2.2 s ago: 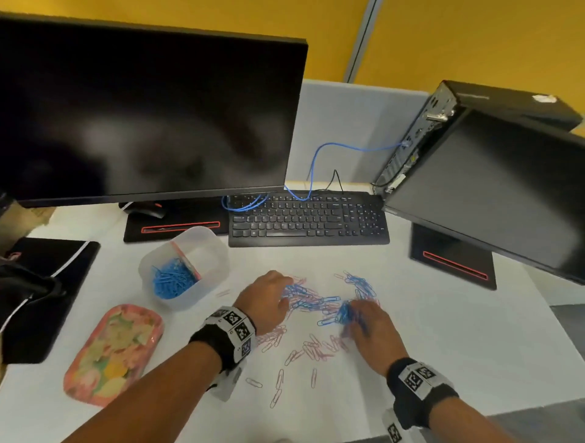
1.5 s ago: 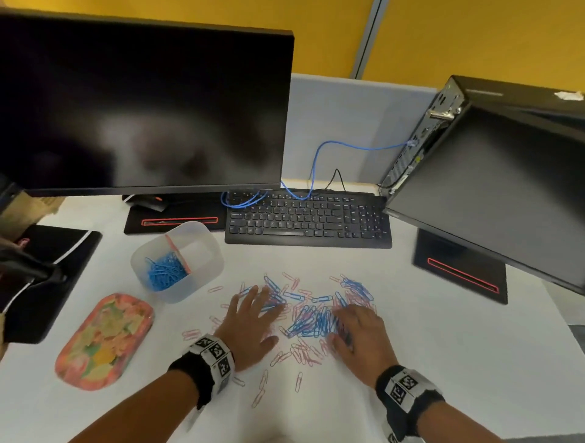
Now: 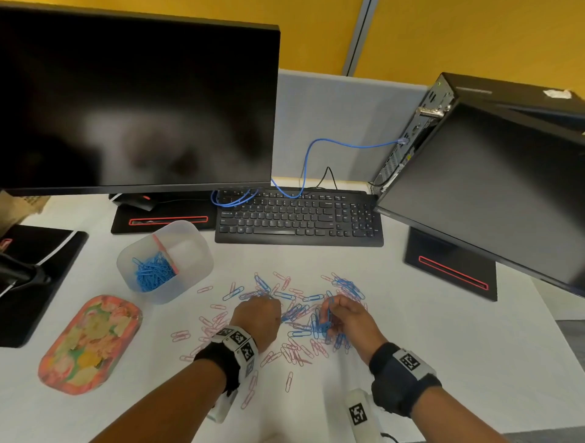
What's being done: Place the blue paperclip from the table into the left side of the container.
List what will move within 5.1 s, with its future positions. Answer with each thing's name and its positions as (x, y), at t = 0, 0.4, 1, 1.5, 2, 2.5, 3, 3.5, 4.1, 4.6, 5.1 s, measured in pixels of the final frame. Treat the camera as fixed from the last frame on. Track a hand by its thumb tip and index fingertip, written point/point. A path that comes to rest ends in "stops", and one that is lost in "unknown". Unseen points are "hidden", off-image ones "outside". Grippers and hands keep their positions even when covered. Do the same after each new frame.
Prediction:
bunch of blue paperclips: (324, 323) (319, 308) (309, 304) (206, 272) (153, 255) hidden hidden hidden hidden hidden hidden
left hand: (276, 312)/(277, 314) (268, 303)/(276, 293) (240, 304)/(250, 303) (134, 267)/(144, 263) (119, 284)/(126, 276) (217, 290)/(224, 286) (223, 294)/(224, 295) (221, 299)/(236, 295) (254, 304)/(255, 308) (265, 324)/(268, 315) (240, 306)/(250, 304)
right hand: (332, 305)/(322, 313) (329, 282)/(317, 288) (313, 279)/(299, 280) (195, 255)/(186, 258) (146, 236)/(138, 233) (308, 286)/(295, 288) (290, 314)/(282, 309) (297, 305)/(290, 311) (312, 312)/(305, 311) (291, 295)/(279, 289) (282, 282)/(278, 291)

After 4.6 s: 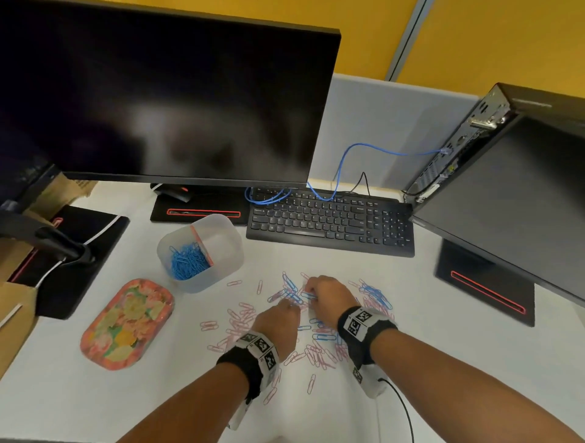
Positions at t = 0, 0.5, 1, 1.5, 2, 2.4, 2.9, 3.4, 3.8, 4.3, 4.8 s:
bunch of blue paperclips: hidden hidden hidden hidden hidden (264, 285) (174, 270) hidden hidden hidden hidden
bunch of blue paperclips: hidden hidden (296, 273) (295, 282) (321, 286) (313, 293) (231, 264) hidden hidden hidden hidden
left hand: (291, 324)/(294, 314) (269, 302)/(279, 302) (265, 294)/(268, 291) (271, 296)/(270, 289) (270, 295)/(271, 296) (255, 288)/(266, 287) (183, 251)/(193, 249) (175, 235)/(178, 230) (254, 280)/(259, 280) (272, 308)/(276, 311) (261, 314)/(266, 312)
right hand: (319, 297)/(307, 290) (311, 284)/(306, 292) (296, 281)/(290, 279) (301, 288)/(292, 282) (321, 286)/(310, 284) (310, 282)/(305, 287) (223, 251)/(217, 250) (228, 242)/(218, 236) (319, 300)/(309, 301) (304, 297)/(298, 291) (310, 301)/(298, 295)

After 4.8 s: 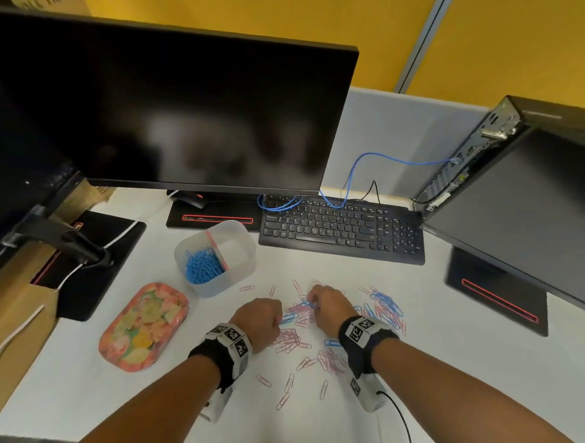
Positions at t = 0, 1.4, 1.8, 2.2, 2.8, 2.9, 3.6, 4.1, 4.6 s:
bunch of blue paperclips: (287, 319) (286, 313) (255, 307) (203, 270) hidden hidden hidden hidden hidden
bunch of blue paperclips: (310, 304) hidden (308, 301) (251, 273) hidden hidden hidden hidden hidden
left hand: (274, 319)/(278, 317) (275, 308)/(282, 312) (258, 295)/(266, 296) (208, 253)/(218, 254) (203, 244)/(207, 241) (220, 251)/(226, 248) (332, 359)/(346, 329) (317, 369)/(324, 347) (324, 337)/(324, 338)
right hand: (321, 307)/(309, 301) (330, 327)/(314, 317) (310, 289)/(302, 291) (247, 261)/(239, 261) (241, 252)/(237, 242) (263, 268)/(252, 259) (360, 372)/(369, 336) (379, 379)/(376, 346) (393, 339)/(398, 348)

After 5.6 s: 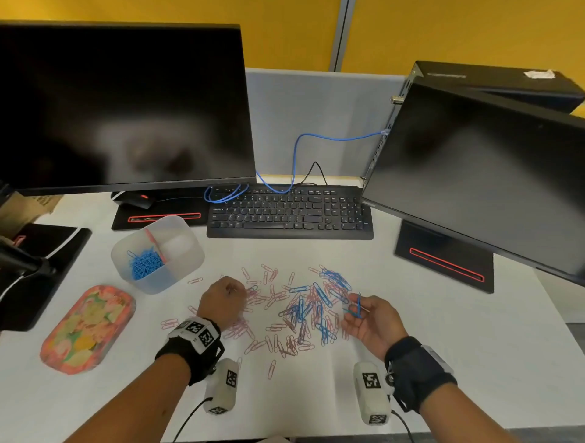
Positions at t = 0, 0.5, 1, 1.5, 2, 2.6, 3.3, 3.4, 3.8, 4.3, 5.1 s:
blue paperclip: (249, 292) (248, 293) (241, 288) (179, 297) (113, 260) hidden hidden hidden hidden hidden hidden
bunch of blue paperclips: (356, 307) (353, 324) (344, 326) (274, 324) (152, 251) hidden hidden hidden hidden hidden hidden
left hand: (240, 292)/(244, 295) (238, 295)/(239, 298) (233, 296)/(242, 286) (186, 275)/(192, 278) (108, 232)/(119, 240) (168, 256)/(172, 255) (281, 305)/(286, 303) (287, 305)/(288, 301) (275, 301)/(280, 305) (264, 310)/(274, 304) (263, 302)/(278, 301)
right hand: (357, 303)/(347, 298) (353, 317)/(345, 316) (343, 316)/(333, 315) (264, 310)/(256, 314) (144, 244)/(132, 244) (251, 266)/(242, 262) (334, 328)/(329, 326) (331, 321)/(327, 323) (319, 312)/(318, 317) (333, 313)/(323, 310) (316, 309)/(310, 312)

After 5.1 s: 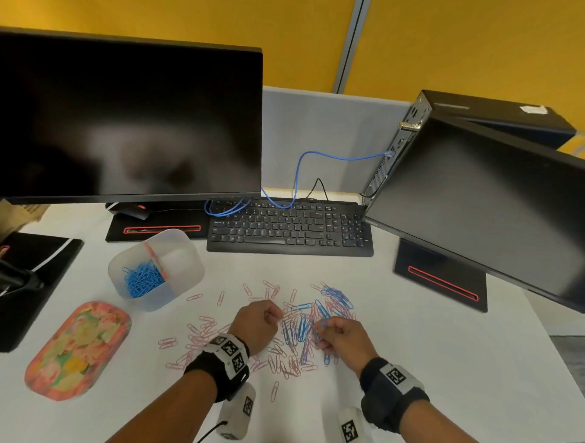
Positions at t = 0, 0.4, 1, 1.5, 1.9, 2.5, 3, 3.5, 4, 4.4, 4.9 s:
bunch of blue paperclips: (319, 331) (324, 335) (333, 329) (323, 308) (323, 309) (305, 309) (181, 283) (138, 271) hidden hidden hidden
bunch of blue paperclips: hidden hidden (299, 307) (305, 306) (306, 308) (248, 305) (134, 281) (126, 278) hidden hidden hidden
left hand: (266, 321)/(282, 320) (284, 323)/(280, 318) (282, 311)/(289, 313) (298, 301)/(300, 298) (293, 302)/(297, 302) (253, 296)/(262, 294) (133, 266)/(145, 266) (119, 264)/(122, 260) (212, 293)/(218, 292) (282, 321)/(286, 325) (286, 325)/(287, 324)
right hand: (320, 329)/(314, 332) (327, 325)/(316, 329) (334, 319)/(329, 319) (330, 313)/(323, 308) (329, 315)/(321, 306) (300, 298)/(294, 307) (174, 274)/(167, 281) (145, 264)/(130, 260) (254, 272)/(245, 267) (343, 317)/(336, 322) (332, 345)/(323, 338)

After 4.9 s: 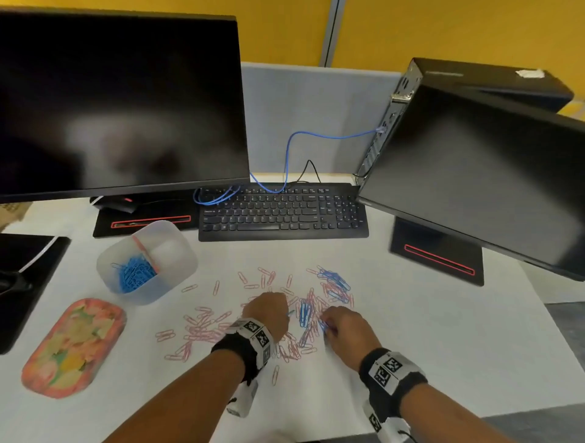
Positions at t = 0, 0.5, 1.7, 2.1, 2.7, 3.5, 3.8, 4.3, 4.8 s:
bunch of blue paperclips: (324, 325) hidden (341, 317) (332, 314) (328, 315) (176, 279) (121, 265) hidden hidden
bunch of blue paperclips: (292, 312) (278, 310) (305, 310) (292, 308) (285, 310) (132, 296) (112, 268) hidden hidden
left hand: (283, 310)/(284, 309) (273, 307)/(280, 309) (298, 307)/(294, 305) (280, 304)/(280, 303) (274, 305)/(276, 308) (136, 278)/(146, 271) (98, 245)/(110, 247) (186, 253)/(190, 254) (291, 310)/(296, 309)
right hand: (330, 327)/(321, 320) (346, 311)/(335, 309) (341, 309)/(332, 311) (334, 325)/(333, 322) (330, 321)/(320, 315) (174, 271)/(159, 272) (124, 245)/(110, 250) (273, 267)/(267, 259) (360, 292)/(352, 287)

